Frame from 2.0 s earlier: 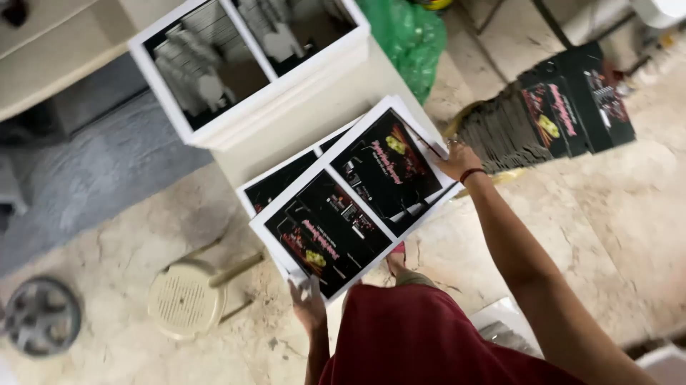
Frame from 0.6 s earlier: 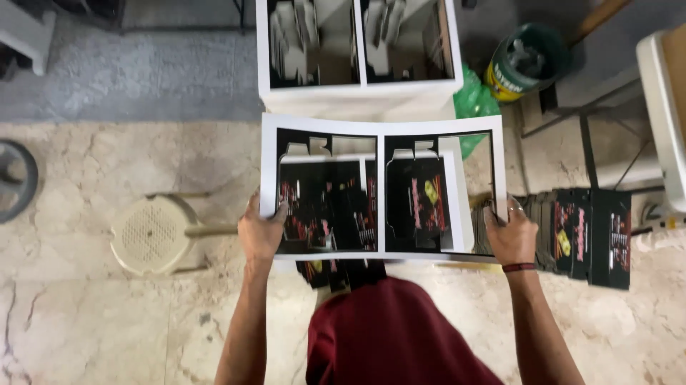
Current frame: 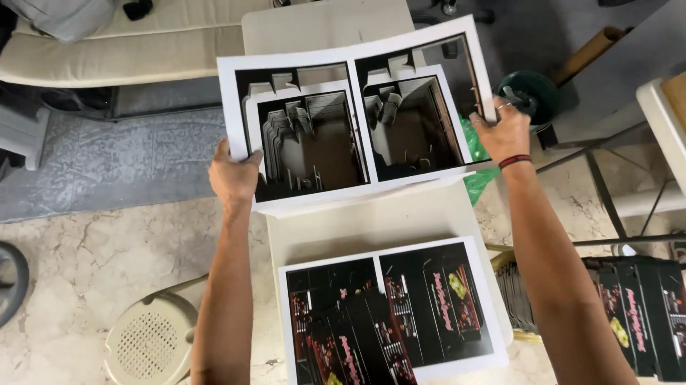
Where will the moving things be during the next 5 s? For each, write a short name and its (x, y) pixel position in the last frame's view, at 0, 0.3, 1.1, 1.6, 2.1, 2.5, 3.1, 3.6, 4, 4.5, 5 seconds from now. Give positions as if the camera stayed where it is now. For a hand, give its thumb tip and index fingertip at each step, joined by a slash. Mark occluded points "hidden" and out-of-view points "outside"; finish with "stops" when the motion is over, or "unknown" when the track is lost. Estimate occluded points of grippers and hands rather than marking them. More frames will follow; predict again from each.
white die-cut cardboard frame: (359, 120) (358, 139) (359, 150) stops
bunch of black printed box blanks: (354, 344) (354, 344) (354, 344) (358, 380) (365, 379) (387, 361) (509, 351) (654, 320) (634, 309) (628, 308) (622, 312)
left hand: (261, 153)/(233, 142) (269, 150)/(224, 144) (307, 300)/(265, 271) (340, 366)/(297, 344) outside/(313, 359) (339, 366)/(326, 337) (465, 374)/(447, 332) (611, 342)/(588, 302) (586, 287)/(604, 264) (587, 286)/(597, 263) (595, 309)/(584, 279)
right hand: (474, 116)/(486, 103) (455, 130)/(475, 120) (433, 267)/(433, 247) (385, 367)/(393, 340) (407, 381)/(411, 355) (428, 378)/(441, 350) (552, 365)/(559, 348) (674, 326)/outside (677, 343)/(676, 340) (663, 333)/(662, 329) (666, 335)/(665, 331)

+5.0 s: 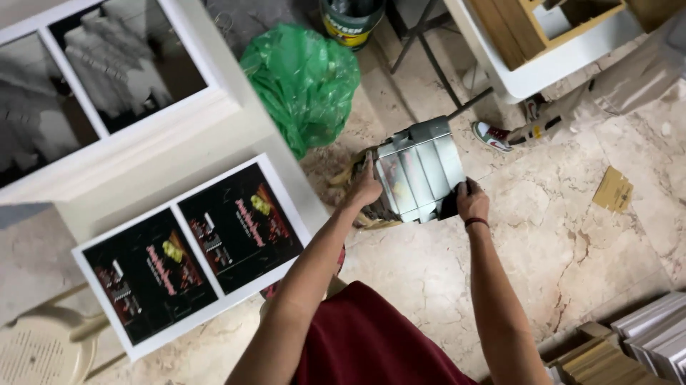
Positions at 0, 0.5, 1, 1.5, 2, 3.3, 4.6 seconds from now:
white-bordered printed cardboard sheets: (198, 251) (208, 244) (216, 243) (215, 244) (215, 245) (218, 253) (215, 267)
left hand: (373, 179)/(368, 155) (149, 309)/(107, 308) (135, 322)/(126, 315) (132, 330)/(125, 317) (131, 331)/(128, 316) (147, 328)/(129, 321) (94, 324)/(124, 310)
right hand: (463, 180)/(467, 177) (339, 229)/(347, 219) (312, 234)/(322, 225) (318, 232)/(325, 224) (317, 232)/(325, 223) (296, 260)/(305, 261) (281, 283)/(305, 282)

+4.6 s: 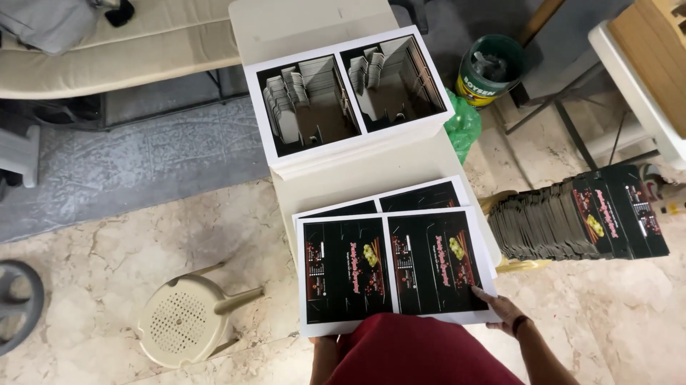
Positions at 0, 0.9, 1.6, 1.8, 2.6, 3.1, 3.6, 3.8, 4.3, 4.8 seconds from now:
left hand: (284, 294)/(296, 290) (303, 325)/(289, 313) (478, 273)/(431, 243) (451, 275)/(428, 240) (444, 266)/(434, 231) (450, 271)/(446, 235) (454, 262)/(449, 231) (454, 271)/(449, 233) (408, 287)/(445, 257) (407, 288)/(443, 253)
right hand: (474, 291)/(481, 298) (461, 279)/(470, 290) (471, 280)/(481, 288) (461, 284)/(470, 283) (457, 275)/(471, 275) (438, 233)/(453, 237) (457, 231)/(470, 238) (495, 242)/(500, 242) (394, 315)/(415, 312) (390, 317)/(385, 315)

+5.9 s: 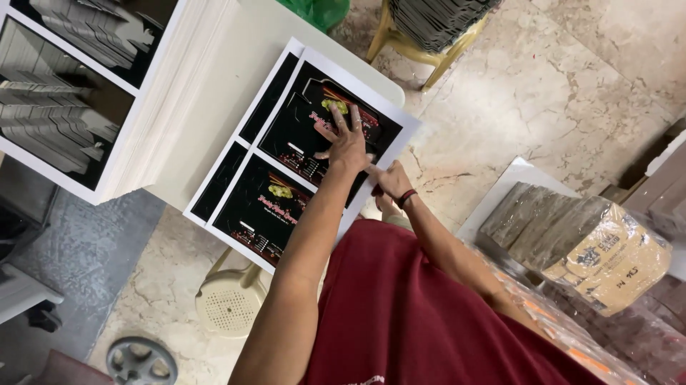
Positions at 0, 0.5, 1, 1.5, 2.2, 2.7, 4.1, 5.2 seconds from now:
left hand: (371, 157)/(353, 108) (363, 153)/(354, 109) (364, 153)/(355, 109) (355, 151)/(354, 110) (242, 187)/(226, 176) (278, 240)/(260, 201) (310, 233)/(296, 194) (310, 241)/(331, 216)
right hand: (365, 166)/(370, 185) (366, 156)/(364, 163) (368, 156)/(363, 161) (352, 153)/(363, 151) (344, 224)/(351, 227) (302, 276)/(301, 268) (329, 250)/(334, 255) (316, 237)/(328, 244)

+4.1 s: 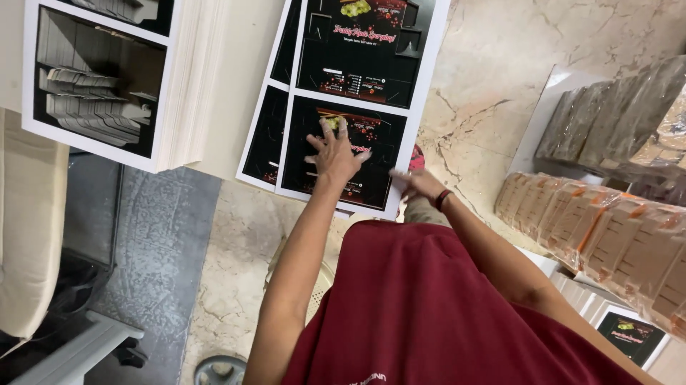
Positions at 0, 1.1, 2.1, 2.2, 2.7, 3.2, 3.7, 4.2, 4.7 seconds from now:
white-bordered printed cardboard sheets: (349, 103) (347, 100) (351, 103) (352, 102) (343, 95) (354, 99) (376, 125) (375, 120) (341, 134)
left hand: (367, 155)/(341, 120) (369, 165)/(384, 132) (374, 167)/(378, 132) (372, 166)/(377, 132) (370, 166)/(369, 132) (326, 113)/(328, 94) (343, 85)/(328, 82) (314, 180)/(312, 178) (393, 184)/(395, 173)
right hand: (391, 171)/(396, 181) (375, 156)/(388, 165) (381, 153)/(398, 153) (382, 155)/(405, 157) (359, 145)/(366, 131) (404, 125)/(414, 143) (417, 120)/(413, 123) (444, 52)/(464, 42) (381, 33)/(391, 21)

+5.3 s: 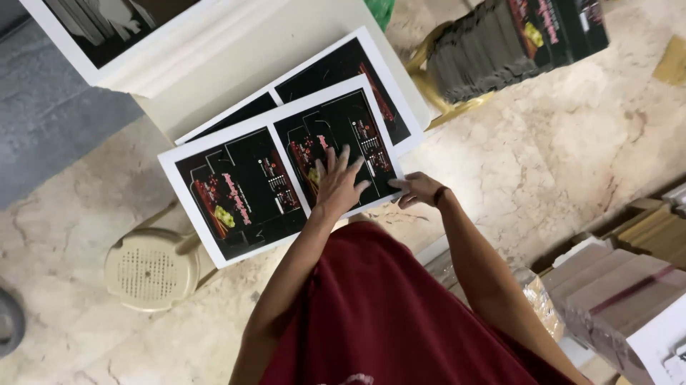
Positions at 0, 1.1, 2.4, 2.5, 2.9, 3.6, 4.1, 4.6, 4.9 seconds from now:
white-bordered printed cardboard sheets: (290, 172) (299, 165) (308, 164) (309, 166) (308, 166) (313, 165) (315, 158) (302, 159) (310, 161)
black printed box blanks: hidden hidden hidden hidden hidden hidden hidden (349, 138) (414, 138)
left hand: (369, 184)/(363, 159) (355, 174)/(365, 131) (347, 175)/(384, 160) (348, 173)/(385, 159) (343, 170)/(379, 153) (364, 162)/(369, 141) (414, 173)/(405, 156) (394, 185)/(383, 170) (377, 190)/(370, 187)
right hand: (392, 180)/(397, 185) (404, 162)/(391, 181) (359, 177)/(361, 189) (362, 174)/(364, 192) (357, 176)/(361, 191) (415, 154)/(412, 162) (447, 146)/(425, 148) (376, 140)/(372, 147) (445, 145)/(438, 148)

